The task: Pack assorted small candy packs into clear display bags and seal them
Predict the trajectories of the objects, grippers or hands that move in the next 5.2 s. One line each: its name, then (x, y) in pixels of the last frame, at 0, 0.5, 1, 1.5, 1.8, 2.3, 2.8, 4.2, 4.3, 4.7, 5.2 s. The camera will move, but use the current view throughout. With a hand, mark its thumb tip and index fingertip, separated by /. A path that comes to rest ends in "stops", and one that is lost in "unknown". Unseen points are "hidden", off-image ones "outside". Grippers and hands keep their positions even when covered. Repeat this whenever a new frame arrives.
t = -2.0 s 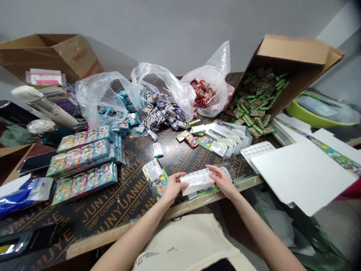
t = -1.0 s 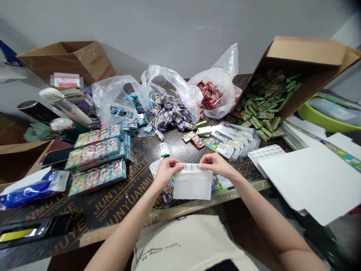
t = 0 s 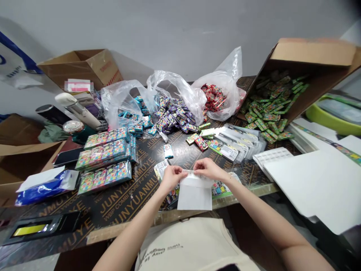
white sticker sheet: (195, 191) (186, 177) (205, 181) (205, 182) (205, 182) (203, 183) (197, 187) stops
empty clear display bag: (220, 187) (223, 185) (228, 178) (225, 183) stops
candy-filled display bag: (165, 178) (165, 178) (165, 178) (165, 178) (165, 178) (165, 178) (161, 181) (127, 210) (131, 209) (145, 198) (161, 166)
left hand: (190, 174)/(185, 176) (177, 166)/(172, 169) (200, 167)/(195, 170) (196, 171)/(199, 173) (197, 171)/(197, 174) (197, 171)/(198, 175) (163, 164)/(162, 161) (173, 172)/(171, 172) (174, 171)/(170, 172) (169, 169)/(169, 168) (162, 183)/(163, 176)
right hand: (194, 174)/(194, 174) (220, 180)/(222, 173) (225, 165)/(226, 164) (206, 169)/(202, 163) (205, 168)/(202, 170) (200, 170)/(195, 161) (206, 166)/(210, 156) (170, 165)/(167, 147) (170, 165)/(167, 148) (180, 155)/(186, 139) (189, 153)/(195, 144)

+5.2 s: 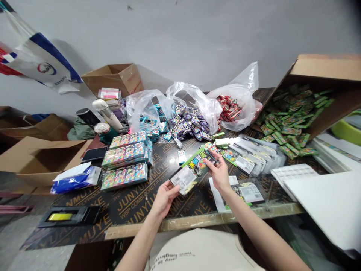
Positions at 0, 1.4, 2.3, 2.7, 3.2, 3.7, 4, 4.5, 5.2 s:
candy-filled display bag: (195, 168) (190, 195) (189, 197) (190, 196) (161, 183) (120, 174) stops
clear display bag with printed card: (238, 160) (238, 160) (238, 160) (238, 160) (235, 159) (234, 160) (229, 147) (181, 188) (181, 191)
left hand: (180, 187)/(179, 180) (186, 178)/(193, 175) (191, 181)/(185, 181) (188, 178)/(186, 180) (156, 192)/(159, 180) (138, 181)/(138, 171) (165, 177)/(159, 164) (181, 179)/(191, 178) (184, 180)/(189, 180)
right hand: (207, 160)/(211, 151) (202, 179)/(197, 170) (185, 177)/(190, 178) (185, 175)/(190, 175) (227, 159)/(229, 152) (238, 161)/(239, 161) (238, 160)/(233, 153) (191, 175)/(191, 161) (191, 175)/(191, 161)

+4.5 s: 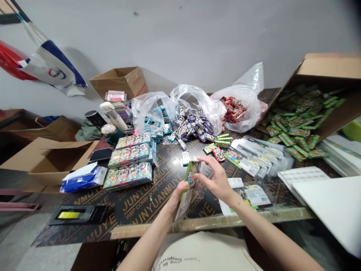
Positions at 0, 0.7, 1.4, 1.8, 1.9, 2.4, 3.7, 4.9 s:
clear display bag with printed card: (187, 190) (187, 193) (183, 196) (184, 191) (184, 192) (183, 182) (200, 195) (183, 190)
left hand: (186, 180)/(196, 179) (189, 181)/(194, 181) (191, 192)/(196, 184) (190, 181)/(192, 179) (189, 180)/(191, 179) (182, 172)/(184, 176) (196, 182)/(197, 176) (167, 177)/(165, 176)
right hand: (196, 177)/(197, 162) (196, 176)/(196, 163) (192, 192)/(192, 181) (193, 177)/(195, 157) (192, 177)/(192, 161) (191, 186)/(186, 178) (205, 175)/(203, 173) (198, 194)/(195, 185)

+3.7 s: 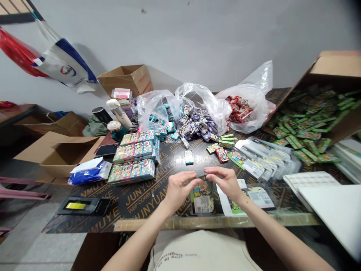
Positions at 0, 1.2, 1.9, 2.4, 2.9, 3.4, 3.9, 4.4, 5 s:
clear display bag with printed card: (202, 194) (184, 188) (177, 185) (177, 185) (179, 184) (182, 184) (181, 179) (178, 183) (172, 184)
blue candy pack: (189, 157) (189, 157) (187, 157) (184, 175) (208, 173) (206, 182) hidden hidden hidden
purple candy pack: hidden hidden hidden hidden hidden hidden hidden (206, 135) (199, 172)
left hand: (199, 180)/(199, 175) (169, 174)/(168, 173) (156, 191)/(151, 186) (184, 171)/(185, 171) (193, 197)/(191, 170) (191, 194)/(192, 169) (190, 187)/(187, 164) (192, 188)/(188, 167) (197, 172)/(196, 175)
right hand: (208, 174)/(206, 173) (199, 192)/(196, 184) (189, 166)/(184, 151) (189, 189)/(190, 157) (210, 186)/(205, 165) (208, 195)/(202, 171) (203, 167)/(200, 154) (206, 140)/(205, 132) (205, 186)/(201, 159)

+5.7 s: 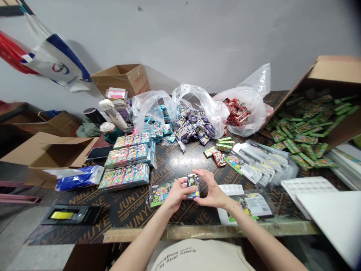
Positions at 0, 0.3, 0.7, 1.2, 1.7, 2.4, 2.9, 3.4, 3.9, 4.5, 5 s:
clear display bag with printed card: (166, 193) (173, 191) (178, 189) (178, 189) (168, 193) (168, 193) (174, 191) (177, 186) (177, 190) stops
purple candy pack: (193, 185) (200, 181) (197, 184) hidden hidden hidden hidden hidden hidden hidden hidden
red candy pack: (219, 158) (219, 158) (219, 158) (220, 158) (194, 184) (192, 189) (203, 179) (196, 181) hidden hidden hidden
green candy pack: (210, 151) (210, 151) (210, 151) (210, 151) (210, 151) (210, 151) (210, 151) (210, 151) (208, 153) (182, 186) (202, 183)
left hand: (196, 187)/(194, 180) (183, 204)/(182, 174) (183, 199)/(181, 172) (183, 199)/(183, 174) (193, 188)/(191, 182) (199, 192)/(199, 183) (185, 205)/(183, 175) (182, 199)/(179, 171) (185, 204)/(185, 179) (186, 177)/(178, 165) (190, 198)/(185, 174)
right hand: (198, 197)/(195, 172) (203, 191)/(200, 172) (200, 196)/(201, 167) (217, 162)/(222, 150) (204, 188)/(198, 167) (193, 202)/(186, 176) (204, 190)/(202, 168) (198, 192)/(200, 167) (206, 156)/(211, 146) (195, 201)/(194, 178) (203, 194)/(200, 173)

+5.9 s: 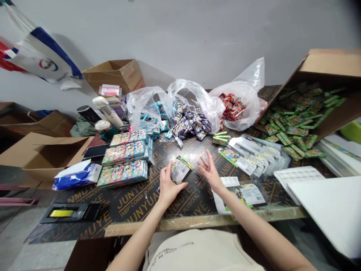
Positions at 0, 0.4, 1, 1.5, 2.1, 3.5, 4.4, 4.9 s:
clear display bag with printed card: (175, 174) (191, 191) (193, 191) (195, 193) (194, 191) (195, 196) (183, 187) (186, 188)
left hand: (186, 183)/(173, 162) (178, 171)/(185, 171) (187, 171)/(186, 171) (189, 173)/(187, 177) (186, 175)/(193, 172) (193, 179)/(190, 182) (184, 205)/(195, 187) (190, 175)/(186, 164)
right hand: (198, 169)/(203, 153) (193, 164)/(195, 160) (195, 169)/(193, 166) (195, 170)/(194, 172) (221, 176)/(222, 176) (192, 175)/(189, 164) (226, 176)/(226, 177) (219, 172)/(219, 165)

